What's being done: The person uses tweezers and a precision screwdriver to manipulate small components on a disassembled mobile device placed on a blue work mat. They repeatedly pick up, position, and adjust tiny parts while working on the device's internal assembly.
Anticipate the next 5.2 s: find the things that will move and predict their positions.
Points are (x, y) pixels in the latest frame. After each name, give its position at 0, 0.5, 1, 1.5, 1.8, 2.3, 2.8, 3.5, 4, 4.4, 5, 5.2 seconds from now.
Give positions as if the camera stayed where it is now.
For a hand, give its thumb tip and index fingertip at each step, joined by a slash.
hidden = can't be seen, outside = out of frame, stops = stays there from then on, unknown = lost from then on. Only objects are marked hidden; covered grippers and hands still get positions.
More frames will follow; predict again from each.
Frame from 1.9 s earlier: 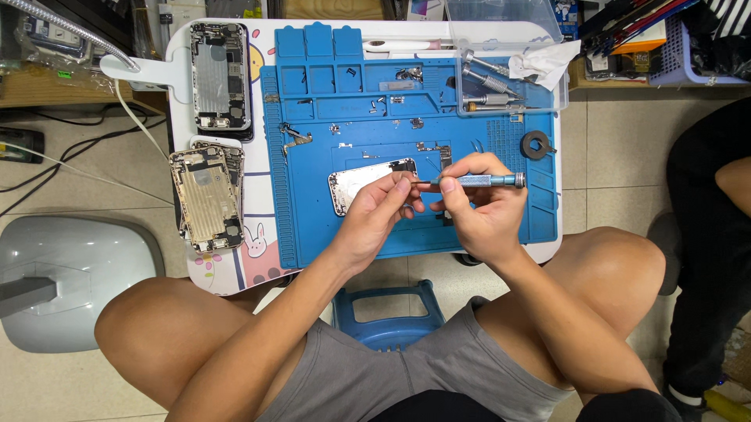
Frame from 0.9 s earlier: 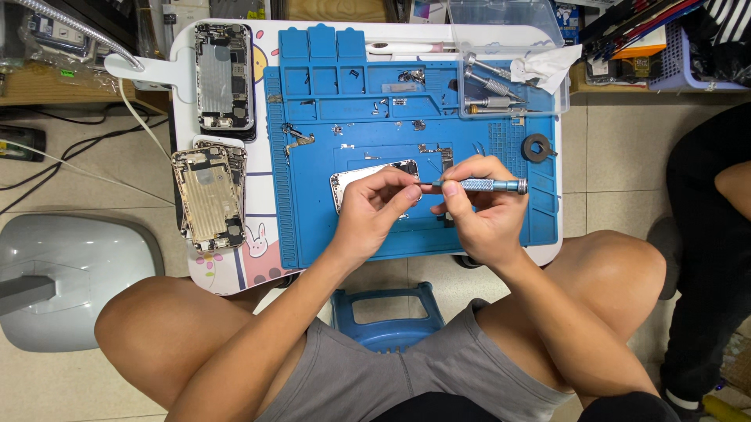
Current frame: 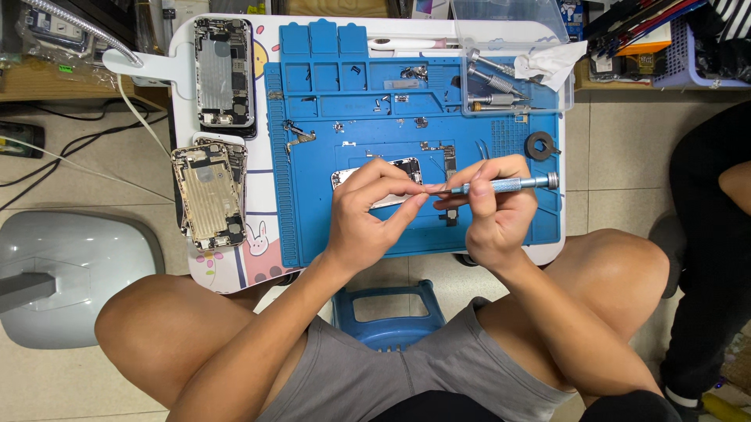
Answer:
blue precision screwdriver: (502, 185) (491, 189) (488, 188) (497, 176) (465, 167) (450, 163) (447, 165) stops
left hand: (422, 193)/(424, 191) (422, 192)/(424, 192) (420, 192)/(423, 190) (417, 196)/(415, 179) (410, 201)/(410, 182) stops
right hand: (480, 177)/(477, 183) (460, 180)/(466, 188) (458, 180)/(463, 189) (470, 168)/(470, 174) (442, 163)/(446, 169) (433, 160)/(431, 168) (430, 162)/(429, 168) (420, 163)/(423, 167) stops

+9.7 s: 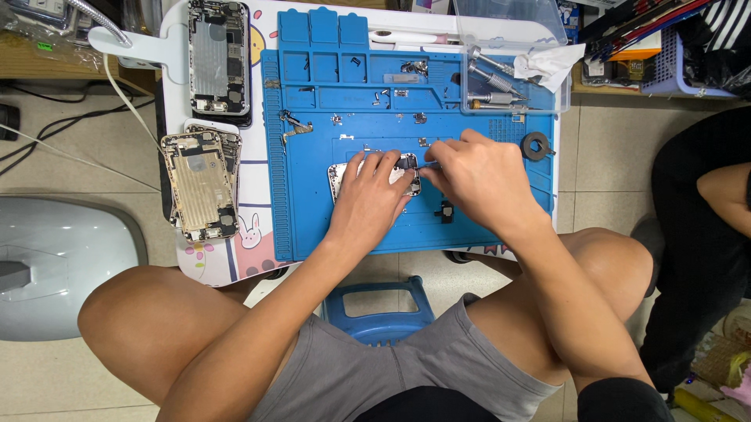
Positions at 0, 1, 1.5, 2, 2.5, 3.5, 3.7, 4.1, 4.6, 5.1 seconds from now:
blue precision screwdriver: (433, 165) (429, 168) (429, 169) (429, 169) (429, 170) (445, 178) (469, 172) (479, 172) (511, 153) (526, 155)
left hand: (406, 197)/(409, 175) (406, 196)/(409, 175) (407, 195)/(409, 175) (406, 196)/(408, 175) (407, 197)/(409, 176) (407, 196)/(411, 176) (407, 197)/(410, 176) (407, 195)/(410, 174) (407, 201)/(411, 177) (395, 228)/(390, 226)
right hand: (435, 168)/(438, 163) (436, 172)/(437, 162) (441, 168)/(448, 163) (437, 166)/(440, 163) (444, 172)/(438, 167) (440, 178)/(438, 173) (460, 168)/(460, 160) (469, 169)/(473, 146) (491, 149)/(501, 143) (538, 148)/(502, 146)

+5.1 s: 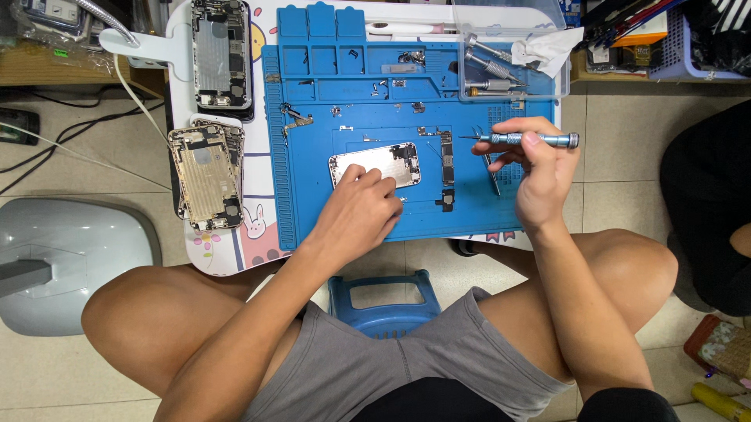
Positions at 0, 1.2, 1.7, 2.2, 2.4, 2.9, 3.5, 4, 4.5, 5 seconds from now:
blue precision screwdriver: (520, 138) (486, 148) (475, 152) (480, 147) (495, 144) (475, 148) (473, 151) (474, 152) (472, 154) (484, 149)
left hand: (395, 217)/(390, 216) (397, 205)/(392, 207) (395, 207)/(392, 208) (415, 205)/(410, 205) (414, 172)/(417, 178) (400, 152)/(411, 156) (400, 155)/(413, 156) (401, 155)/(415, 156) (407, 161)/(412, 155) (410, 156)/(408, 149)
right hand: (531, 131)/(497, 131) (487, 142)/(459, 145) (480, 144)/(449, 149) (489, 139)/(456, 146) (495, 136)/(468, 139) (446, 148)/(438, 144) (444, 149)/(440, 148) (442, 150)/(439, 148) (440, 151)/(436, 149) (459, 143)/(451, 147)

